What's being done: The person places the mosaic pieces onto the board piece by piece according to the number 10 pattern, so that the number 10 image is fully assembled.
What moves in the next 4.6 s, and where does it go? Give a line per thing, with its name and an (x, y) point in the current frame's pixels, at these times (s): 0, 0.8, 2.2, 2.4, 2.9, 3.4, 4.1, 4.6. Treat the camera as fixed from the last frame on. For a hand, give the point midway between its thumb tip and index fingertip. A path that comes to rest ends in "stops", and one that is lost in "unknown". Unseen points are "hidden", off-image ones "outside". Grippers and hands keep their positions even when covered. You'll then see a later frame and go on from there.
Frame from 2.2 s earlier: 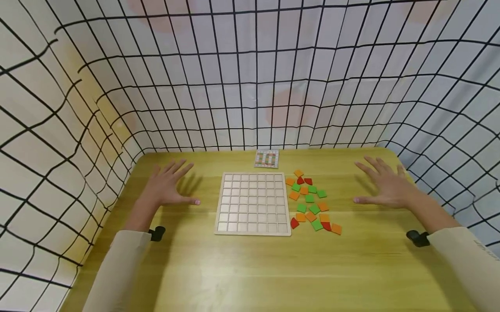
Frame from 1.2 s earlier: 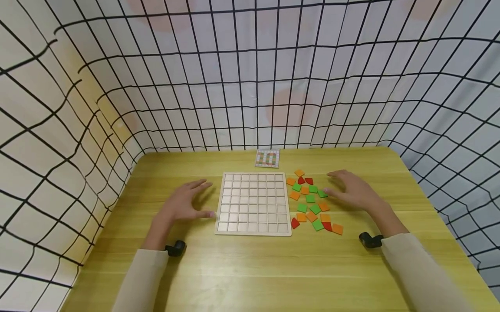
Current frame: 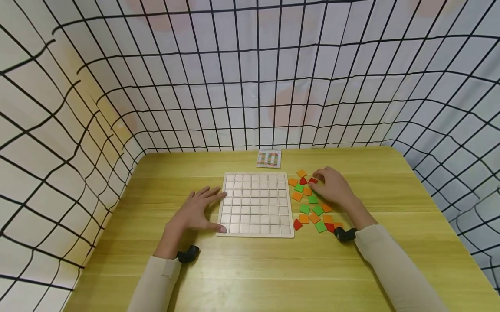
red quarter-circle tile: (313, 180) (315, 180) (285, 180) (279, 182) (272, 184) stops
right hand: (315, 181) (317, 181) (287, 183) (280, 183) (274, 184) (274, 184) (301, 181) (313, 186)

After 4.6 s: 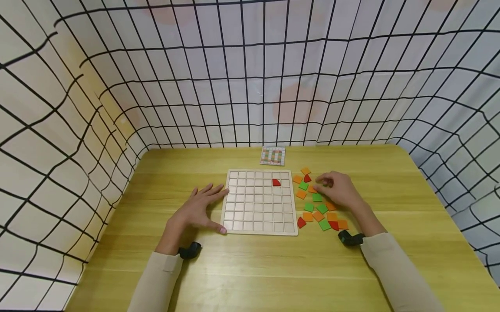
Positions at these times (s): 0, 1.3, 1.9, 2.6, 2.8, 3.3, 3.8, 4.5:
orange square tile: (312, 189) (317, 185) (313, 183) (283, 183) (277, 182) (268, 182) stops
right hand: (317, 184) (320, 186) (315, 184) (286, 184) (279, 182) (271, 182) (270, 182) (277, 181)

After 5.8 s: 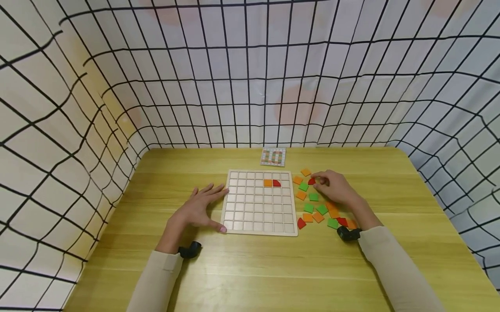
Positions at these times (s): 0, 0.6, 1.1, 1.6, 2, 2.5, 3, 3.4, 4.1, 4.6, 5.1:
red quarter-circle tile: (312, 181) (310, 181) (291, 176) (268, 180) (261, 181) stops
right hand: (315, 181) (313, 182) (294, 178) (271, 181) (265, 182) (263, 182) (264, 181) (279, 179) (316, 185) (333, 191) (339, 196)

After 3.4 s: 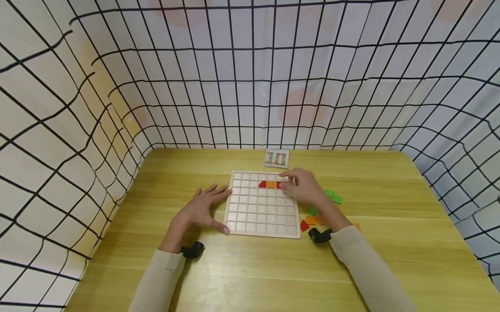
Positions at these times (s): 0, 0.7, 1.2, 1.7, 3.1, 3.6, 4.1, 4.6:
green square tile: hidden hidden hidden (342, 199) (310, 188) (286, 191) (280, 193) (280, 193)
right hand: (283, 181) (319, 187) (337, 193) (343, 199) (313, 190) (290, 192) stops

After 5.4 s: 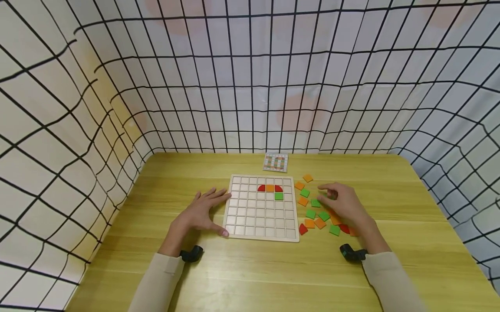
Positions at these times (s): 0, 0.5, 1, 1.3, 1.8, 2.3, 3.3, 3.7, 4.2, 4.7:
green square tile: (328, 196) (328, 196) (328, 197) (328, 195) (315, 191) (298, 190) (264, 194) stops
right hand: (320, 193) (331, 197) (332, 199) (332, 197) (318, 193) (300, 192) (267, 195) (264, 194) (266, 195) (281, 196)

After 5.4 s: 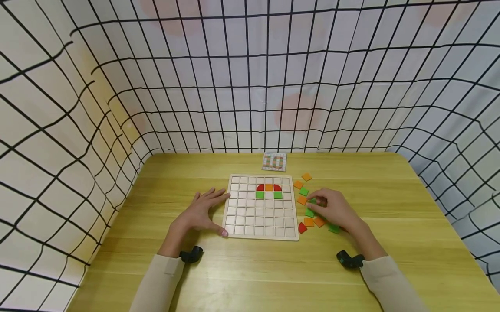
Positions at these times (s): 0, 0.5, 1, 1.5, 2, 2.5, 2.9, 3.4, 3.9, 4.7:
orange square tile: (331, 209) (331, 208) (333, 208) (339, 203) (336, 201) (310, 197) (289, 201) (280, 203) stops
right hand: (310, 203) (329, 207) (339, 207) (341, 203) (339, 203) (314, 199) (293, 203) (283, 204) (282, 203) (299, 199)

